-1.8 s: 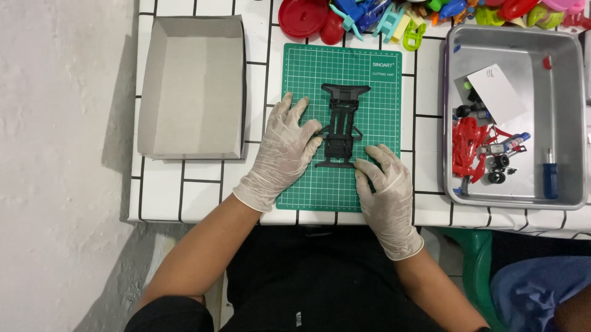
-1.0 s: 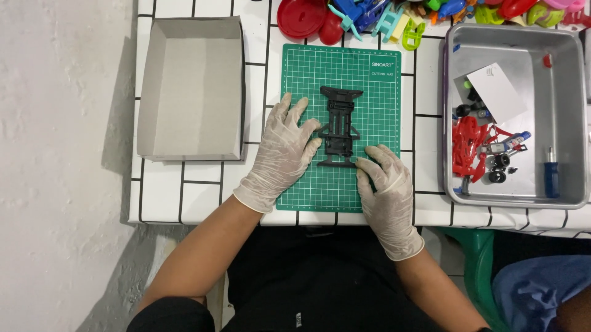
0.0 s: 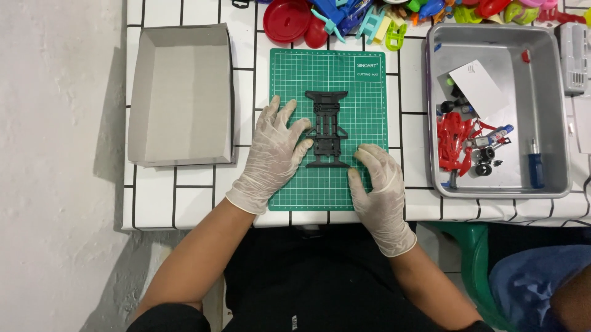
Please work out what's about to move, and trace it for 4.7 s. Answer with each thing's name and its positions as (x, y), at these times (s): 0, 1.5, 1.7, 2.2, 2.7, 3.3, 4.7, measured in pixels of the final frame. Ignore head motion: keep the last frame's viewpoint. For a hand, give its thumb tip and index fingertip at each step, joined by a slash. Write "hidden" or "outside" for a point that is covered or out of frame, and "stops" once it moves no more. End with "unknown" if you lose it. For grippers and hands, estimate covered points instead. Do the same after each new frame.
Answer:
tiny dark metal part: hidden hidden hidden hidden (507, 139) (347, 117) (325, 99)
left hand: (315, 141)/(309, 123) (280, 131)/(275, 149) (281, 130)/(276, 149) (280, 131)/(274, 150) (280, 134)/(277, 152) (334, 123)/(338, 98) (321, 101)/(324, 95)
right hand: (348, 167)/(354, 154) (526, 140)/(516, 135) (511, 146)/(494, 139) (489, 141)/(491, 155) (508, 130)/(504, 133) (349, 114)/(353, 114) (327, 99)/(330, 95)

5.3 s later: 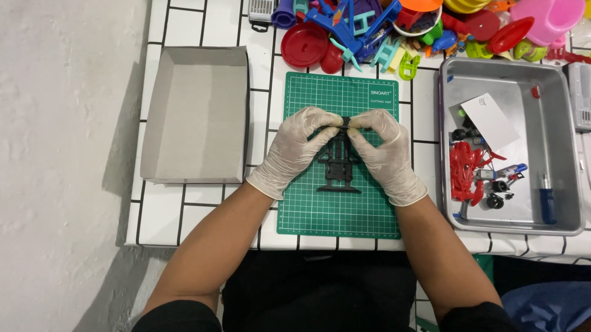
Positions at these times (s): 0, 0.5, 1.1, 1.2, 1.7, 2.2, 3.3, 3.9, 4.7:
left hand: (339, 126)/(341, 122) (342, 132)/(345, 128) (342, 133)/(345, 128) (343, 133)/(346, 128) (347, 135)/(349, 120) (331, 132)/(338, 123) (329, 140)/(333, 132) stops

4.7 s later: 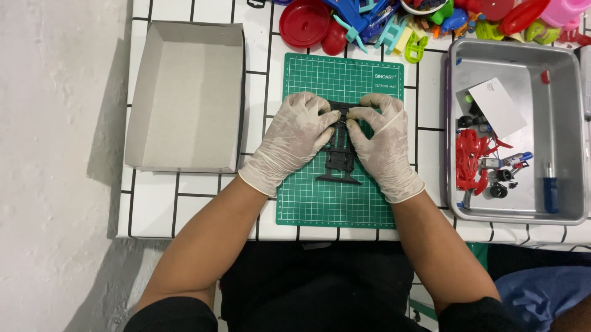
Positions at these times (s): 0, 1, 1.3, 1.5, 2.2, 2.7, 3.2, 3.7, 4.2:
left hand: (334, 128)/(335, 118) (334, 130)/(335, 120) (335, 129)/(334, 120) (335, 128)/(335, 119) (344, 121)/(342, 120) (346, 122)/(342, 120) (346, 125)/(343, 124) (343, 123)/(342, 122) (324, 111)/(335, 109)

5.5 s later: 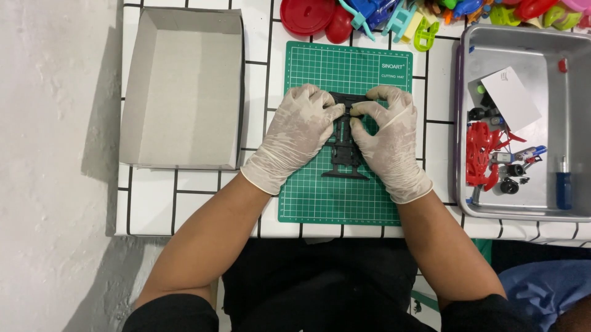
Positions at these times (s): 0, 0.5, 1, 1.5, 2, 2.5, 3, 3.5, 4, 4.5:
small black plastic clip: (525, 180) (525, 180) (525, 180) (525, 180) (525, 180) (525, 180) (525, 180) (525, 180) (524, 179) (484, 168)
left hand: (334, 118)/(341, 114) (343, 124)/(336, 120) (344, 125)/(339, 117) (343, 123)/(345, 110) (338, 117)/(347, 99) (337, 116)/(352, 96) (362, 136)/(356, 72) (352, 152)/(353, 67) (356, 138)/(356, 74) (338, 125)/(345, 80)
right hand: (355, 120)/(355, 114) (356, 119)/(354, 115) (355, 119)/(354, 112) (356, 119)/(353, 110) (376, 114)/(361, 105) (391, 134)/(380, 120) (512, 175)/(509, 162) (560, 192)/(549, 179) (528, 182)/(533, 185) (484, 176)/(487, 164)

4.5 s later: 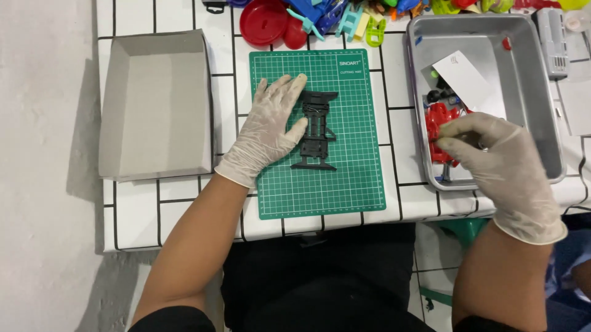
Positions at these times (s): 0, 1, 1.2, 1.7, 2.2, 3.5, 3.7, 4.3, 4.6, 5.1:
black toy car chassis: (316, 130) (315, 131) (315, 131) (315, 131) (314, 132) (308, 134) stops
small black plastic clip: (438, 138) (323, 106) (322, 107) (321, 109) (320, 110) (309, 110) stops
left hand: (306, 121)/(305, 78) (308, 122)/(302, 68) (309, 121)/(301, 62) (308, 123)/(305, 68) (307, 123)/(307, 67) (304, 116)/(294, 64) stops
right hand: (439, 146)/(439, 134) (327, 110)/(325, 105) (325, 110)/(324, 106) (325, 112)/(324, 109) (322, 112)/(322, 108) (314, 109)/(316, 105) (315, 110)/(315, 106) (313, 110)/(316, 106) (314, 113)/(313, 104) (313, 117)/(313, 109)

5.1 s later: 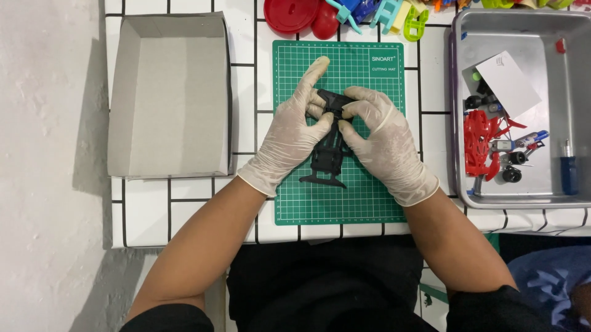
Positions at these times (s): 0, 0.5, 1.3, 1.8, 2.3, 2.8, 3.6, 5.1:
white card: (508, 84) (508, 84) (508, 84) (508, 84) (508, 84) (508, 84) (508, 84) (511, 69)
left hand: (331, 117)/(326, 61) (331, 116)/(327, 62) (334, 121)/(334, 82) (335, 120)/(325, 99) (334, 121)/(330, 98) (326, 107)/(327, 86) (334, 111)/(332, 91) (328, 105)/(330, 94)
right hand: (342, 122)/(344, 114) (344, 119)/(344, 109) (347, 120)/(345, 115) (346, 122)/(345, 117) (360, 110)/(348, 107) (382, 88)/(379, 99) (383, 88)/(385, 108) (532, 80)/(500, 80)

